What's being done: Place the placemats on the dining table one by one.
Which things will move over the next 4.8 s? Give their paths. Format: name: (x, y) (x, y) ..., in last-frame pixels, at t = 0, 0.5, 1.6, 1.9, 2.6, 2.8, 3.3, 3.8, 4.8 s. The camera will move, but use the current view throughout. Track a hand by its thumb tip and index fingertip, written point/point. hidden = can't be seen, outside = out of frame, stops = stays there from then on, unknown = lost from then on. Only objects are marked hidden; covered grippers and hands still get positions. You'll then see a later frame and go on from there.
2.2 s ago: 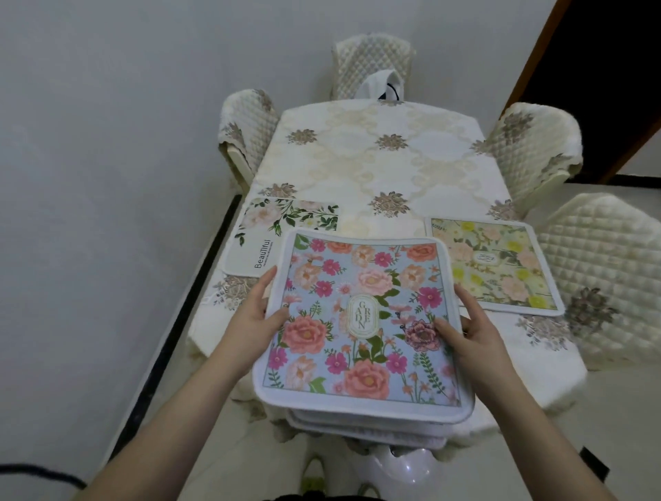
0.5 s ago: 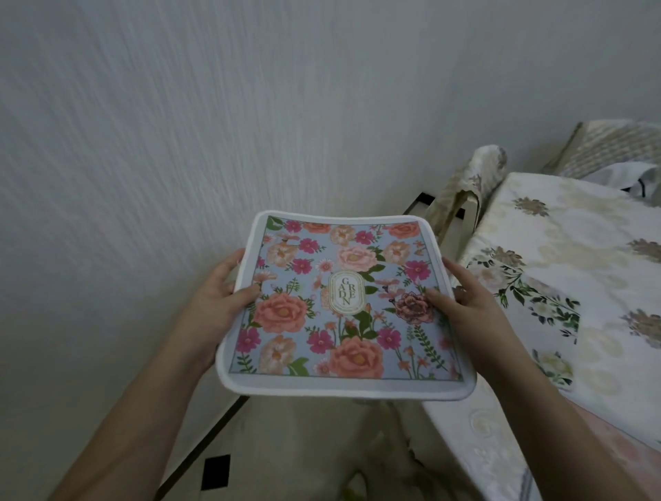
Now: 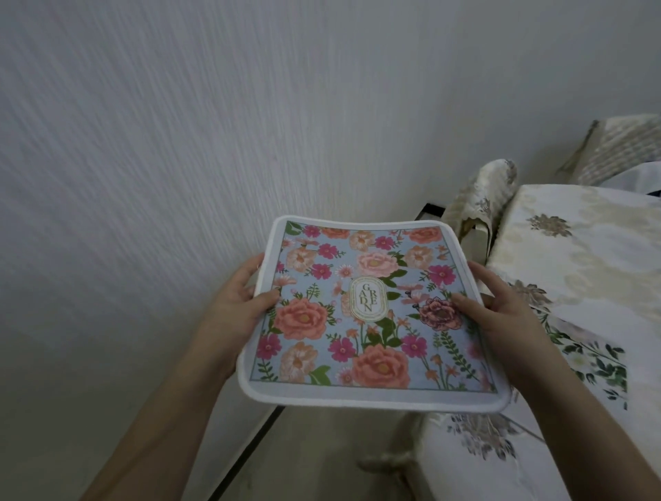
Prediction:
blue floral placemat: (369, 300) (356, 242) (459, 181) (482, 171) (516, 153) (529, 159) (574, 182) (589, 210) (555, 252)
left hand: (285, 292)/(281, 257) (290, 224)/(287, 196) (414, 154)/(419, 136) (440, 143)/(446, 127) (484, 132)/(493, 120) (501, 136)/(513, 126) (551, 156)/(565, 147) (588, 181)/(607, 176) (569, 221)/(572, 223)
right hand: (453, 294)/(463, 258) (421, 229)/(431, 203) (518, 181)/(542, 166) (540, 173)/(565, 157) (560, 157)/(590, 144) (570, 166)/(602, 159) (612, 193)/(650, 189) (607, 227)/(643, 234) (557, 270)/(560, 280)

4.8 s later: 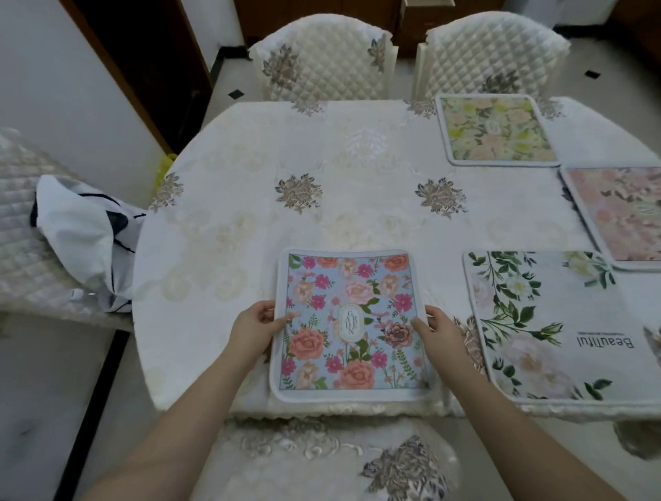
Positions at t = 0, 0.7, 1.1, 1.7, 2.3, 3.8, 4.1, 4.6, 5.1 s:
left hand: (297, 314)/(286, 308) (292, 292)/(289, 277) (338, 272)/(337, 254) (324, 278)/(315, 250) (319, 297)/(311, 272) (338, 360)/(331, 325) (318, 360)/(318, 325) (297, 341)/(285, 311) (337, 338)/(328, 299)
right hand: (414, 318)/(415, 312) (406, 303)/(415, 283) (349, 269)/(352, 249) (370, 279)/(381, 253) (368, 300)/(376, 278) (350, 361)/(356, 327) (370, 358)/(373, 322) (398, 343)/(405, 312) (413, 342)/(430, 308)

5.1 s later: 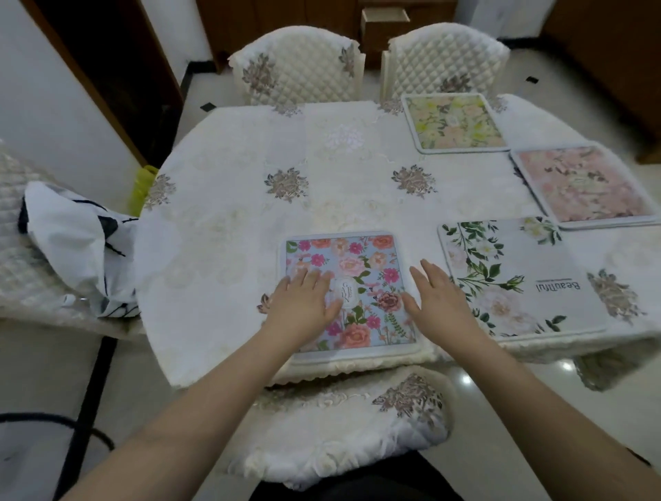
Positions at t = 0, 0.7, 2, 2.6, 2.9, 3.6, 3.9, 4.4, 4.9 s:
left hand: (339, 295)/(326, 266) (537, 332)/(534, 286) outside outside outside outside outside outside outside
right hand: (404, 291)/(414, 264) (642, 400)/outside outside outside outside outside outside outside outside

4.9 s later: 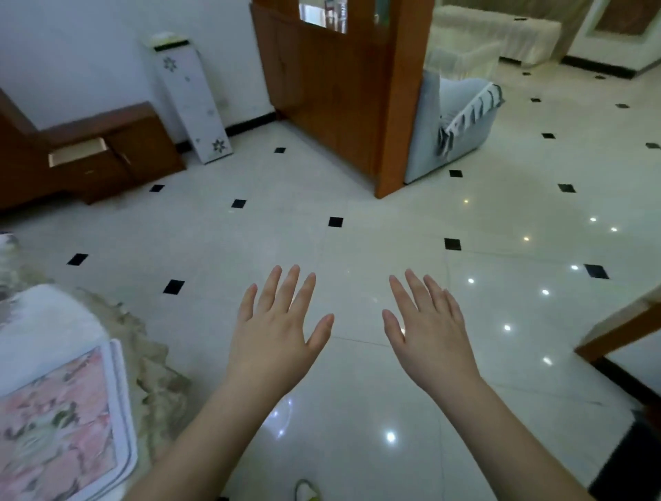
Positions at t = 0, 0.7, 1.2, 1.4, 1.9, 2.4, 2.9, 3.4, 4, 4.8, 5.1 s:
pink floral placemat: (43, 434) (43, 434) (43, 434) (43, 434) (43, 434) (43, 434) (43, 434) (43, 434) (22, 439) (30, 423) (9, 384)
left hand: (327, 313)/(310, 270) (131, 282)/(116, 269) (41, 310)/(15, 303) (27, 320)/outside (4, 394)/outside (47, 464)/outside (58, 466)/outside (52, 469)/outside (17, 498)/outside (7, 489)/outside outside
right hand: (389, 310)/(394, 279) (158, 260)/(169, 241) (87, 283)/(92, 274) (59, 289)/(59, 284) outside (14, 400)/outside (44, 401)/(14, 409) (58, 402)/(5, 408) (8, 387)/outside (35, 358)/outside (32, 321)/(3, 304)

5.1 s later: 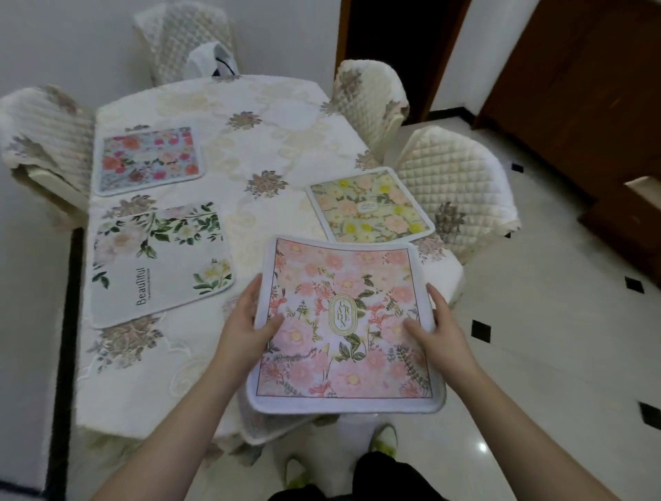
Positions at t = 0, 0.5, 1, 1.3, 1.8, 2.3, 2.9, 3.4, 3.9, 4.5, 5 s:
pink floral placemat: (343, 314) (486, 327) outside outside outside outside outside outside (614, 58) (574, 42) (528, 31)
left hand: (283, 315)/(261, 275) (413, 295)/(403, 252) (596, 341)/(593, 295) (625, 306)/(622, 262) (607, 195)/(603, 161) (638, 155)/(634, 125) outside (621, 82)/(612, 60) (565, 56)/(555, 36) (538, 44)/(524, 28) (498, 37)/(486, 22)
right hand: (405, 318)/(425, 283) (557, 357)/(600, 324) outside outside outside outside outside outside (651, 65)/outside (596, 48)/(601, 32) (545, 34)/(546, 20)

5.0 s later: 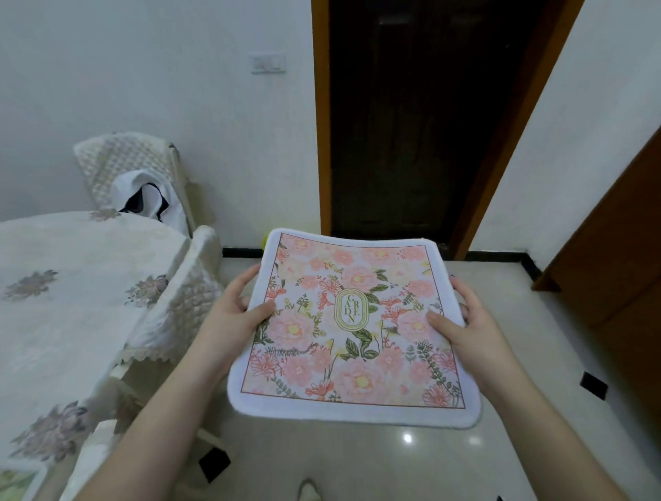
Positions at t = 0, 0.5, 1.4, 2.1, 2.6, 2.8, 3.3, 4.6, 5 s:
pink floral placemat: (351, 310) (286, 238) (281, 171) (223, 158) (195, 158) (188, 154) (170, 159) (87, 262) (78, 297)
left hand: (277, 303)/(267, 265) (228, 238)/(219, 212) (238, 174)/(223, 159) (185, 165)/(168, 153) (159, 166)/(141, 155) (155, 165)/(137, 155) (144, 173)/(121, 167) (59, 294)/(42, 303) (39, 346)/(28, 357)
right hand: (429, 312)/(442, 277) (343, 233)/(353, 206) (318, 164)/(322, 148) (256, 147)/(254, 134) (225, 146)/(221, 135) (215, 146)/(209, 130) (190, 148)/(181, 135) (109, 235)/(101, 237) (104, 261)/(103, 263)

